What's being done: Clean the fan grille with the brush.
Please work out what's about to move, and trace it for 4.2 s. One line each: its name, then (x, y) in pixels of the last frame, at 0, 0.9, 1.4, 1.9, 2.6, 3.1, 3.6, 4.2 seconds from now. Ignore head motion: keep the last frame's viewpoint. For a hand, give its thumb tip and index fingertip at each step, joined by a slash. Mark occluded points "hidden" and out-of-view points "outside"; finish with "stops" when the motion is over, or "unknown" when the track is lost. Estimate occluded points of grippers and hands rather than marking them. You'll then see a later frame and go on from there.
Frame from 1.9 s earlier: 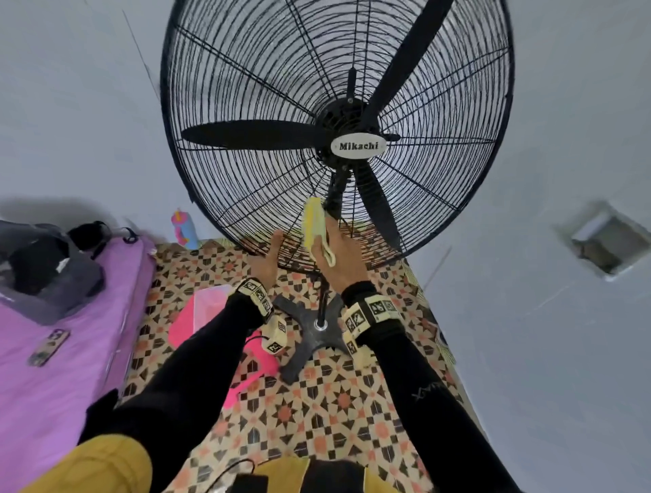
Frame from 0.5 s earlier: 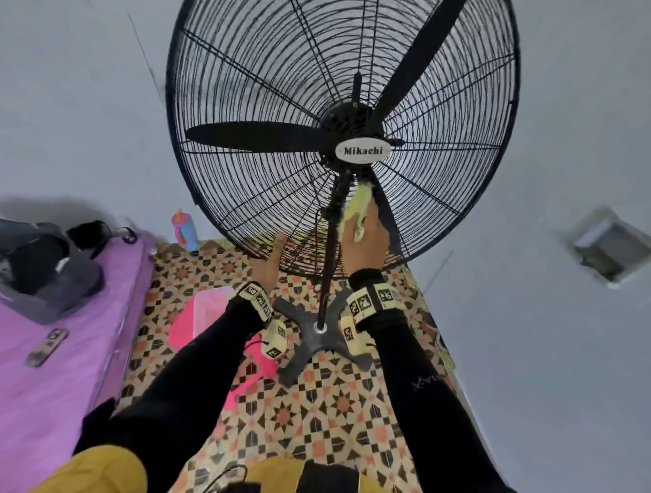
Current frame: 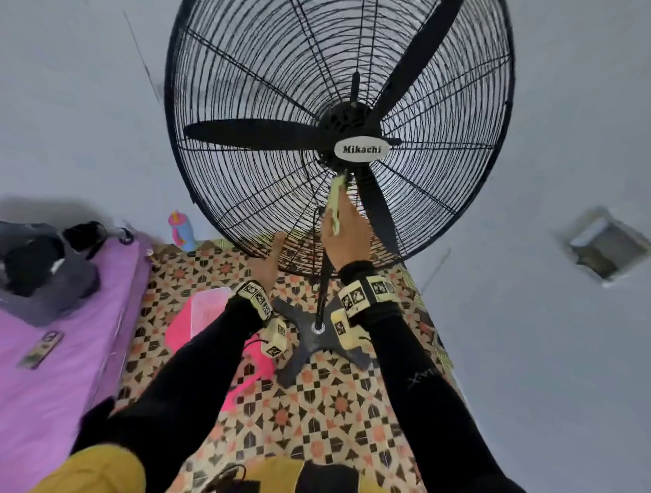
yellow hand brush: (336, 201) (349, 195) (370, 182) (366, 222) (369, 254) (373, 200) (370, 196) (370, 209)
left hand: (278, 233)/(263, 269) (280, 234)/(258, 262) (325, 260)/(302, 277) (347, 256)/(335, 270) (355, 261)/(361, 266) unknown
right hand: (331, 208)/(344, 187) (362, 195)/(367, 180) (372, 195)/(379, 177) (365, 233)/(370, 214) (378, 252)/(390, 243) (382, 225)/(387, 204) (377, 213)/(391, 182) (377, 235)/(390, 207)

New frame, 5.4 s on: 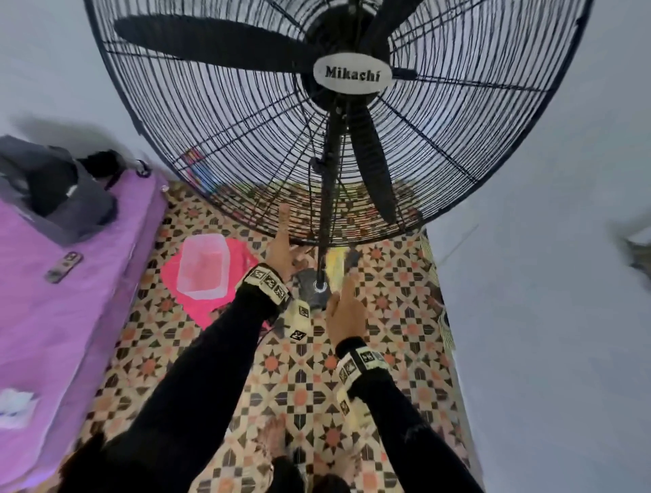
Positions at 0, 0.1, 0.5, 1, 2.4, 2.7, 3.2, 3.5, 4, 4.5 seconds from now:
yellow hand brush: (336, 267) (329, 276) (334, 266) (330, 261) (378, 260) (344, 261) (365, 254) (336, 251) (351, 258) (378, 227)
left hand: (287, 205)/(291, 224) (286, 204)/(290, 221) (285, 204)/(289, 217) (283, 203)/(289, 220) (283, 208)/(296, 231) (293, 212)/(288, 230) (320, 215)/(333, 242) (314, 212)/(329, 238) (311, 211)/(322, 237) (308, 211)/(320, 232)
right hand: (337, 297)/(352, 274) (332, 302)/(345, 287) (324, 285)/(330, 283) (329, 285)/(331, 284) (353, 276)/(349, 276) (341, 286)/(345, 291) (368, 277)/(375, 275) (344, 282)/(349, 267) (354, 278)/(364, 274) (380, 243)/(389, 237)

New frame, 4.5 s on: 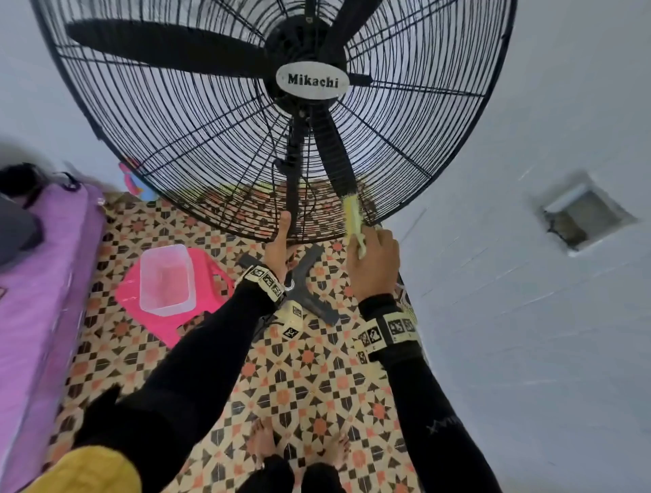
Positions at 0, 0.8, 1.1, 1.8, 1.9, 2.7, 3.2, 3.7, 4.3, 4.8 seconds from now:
yellow hand brush: (353, 220) (353, 224) (323, 232) (321, 207) (349, 196) (314, 193) (330, 196) (351, 176) (339, 179) (343, 159)
right hand: (357, 235)/(364, 228) (350, 251)/(358, 228) (335, 258)/(333, 229) (332, 227)/(335, 205) (343, 220)/(351, 201) (324, 209)/(328, 190) (346, 201)/(347, 188) (354, 187)/(361, 175) (357, 187)/(361, 177) (359, 175)/(362, 158)

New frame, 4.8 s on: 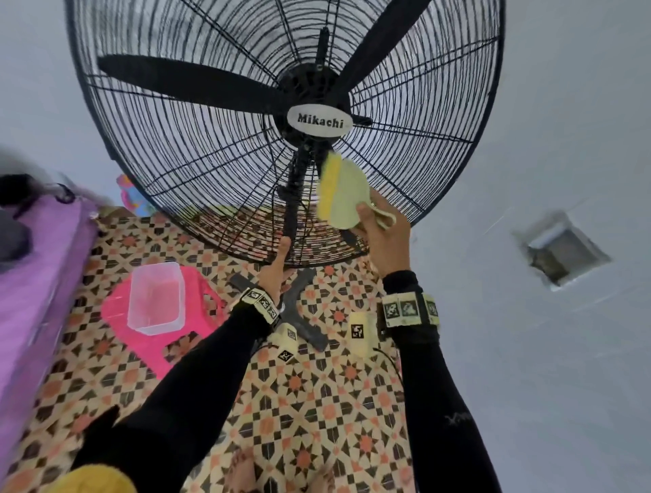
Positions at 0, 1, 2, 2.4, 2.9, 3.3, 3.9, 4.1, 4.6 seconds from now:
yellow hand brush: (344, 191) (342, 176) (312, 190) (328, 177) (331, 175) (322, 203) (322, 196) (322, 192) (326, 245)
black pedestal fan: (316, 115) (317, 113) (315, 114) (304, 112) stops
left hand: (285, 237)/(292, 261) (286, 235)/(293, 261) (283, 240)/(288, 263) (255, 224)/(257, 235) unknown
right hand: (358, 207)/(361, 191) (354, 186)/(355, 178) (336, 195)/(337, 188) (350, 183)/(356, 177) (351, 169)/(351, 144) (335, 189)/(330, 162) (338, 202)/(333, 171) (338, 210)/(338, 175) (335, 252)/(334, 223)

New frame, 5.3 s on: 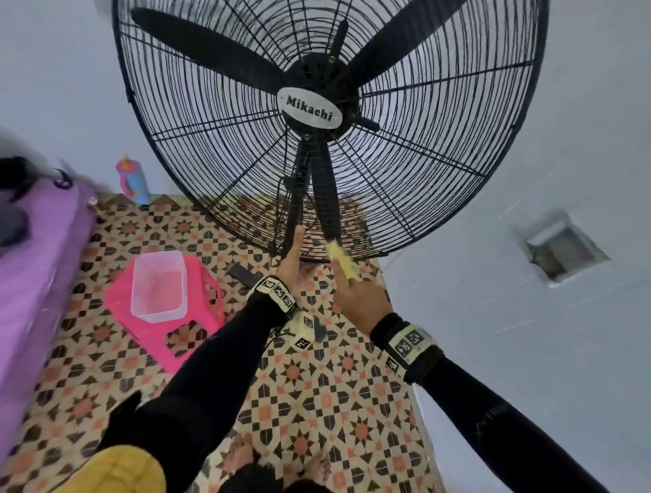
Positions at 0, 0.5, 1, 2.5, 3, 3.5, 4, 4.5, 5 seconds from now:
yellow hand brush: (342, 260) (335, 266) (350, 297) (352, 286) (323, 167) (341, 142) (313, 163) (323, 146) (318, 168)
right hand: (344, 306)/(345, 263) (352, 317)/(342, 273) (369, 295)/(372, 287) (363, 283)/(365, 274) (341, 166)/(342, 157) (343, 160)/(349, 158) (316, 194)/(318, 175) (321, 168)/(329, 151) (319, 185)/(328, 176)

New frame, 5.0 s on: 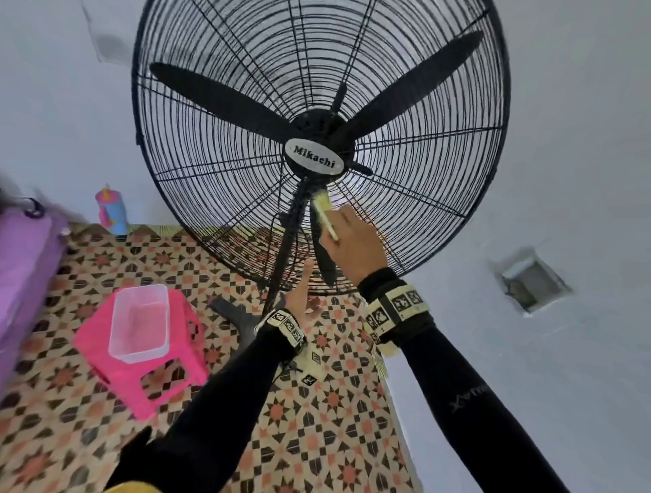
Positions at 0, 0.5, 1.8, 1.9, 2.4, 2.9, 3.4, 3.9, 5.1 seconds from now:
yellow hand brush: (323, 211) (347, 210) (330, 230) (351, 220) (326, 229) (339, 241) (322, 266) (332, 257) (376, 256)
left hand: (311, 259)/(319, 286) (309, 258)/(313, 291) (308, 261)/(311, 291) (308, 259)/(314, 293) (309, 260)/(306, 286) (307, 261)/(315, 291) (310, 263)/(319, 300) (313, 264)/(318, 296) (350, 269)/(352, 287)
right hand: (325, 227)/(331, 218) (339, 226)/(346, 218) (333, 249)/(337, 224) (341, 245)/(348, 220) (330, 253)/(332, 222) (341, 271)/(347, 238) (331, 285)/(328, 261) (336, 282)/(339, 249) (368, 297)/(375, 251)

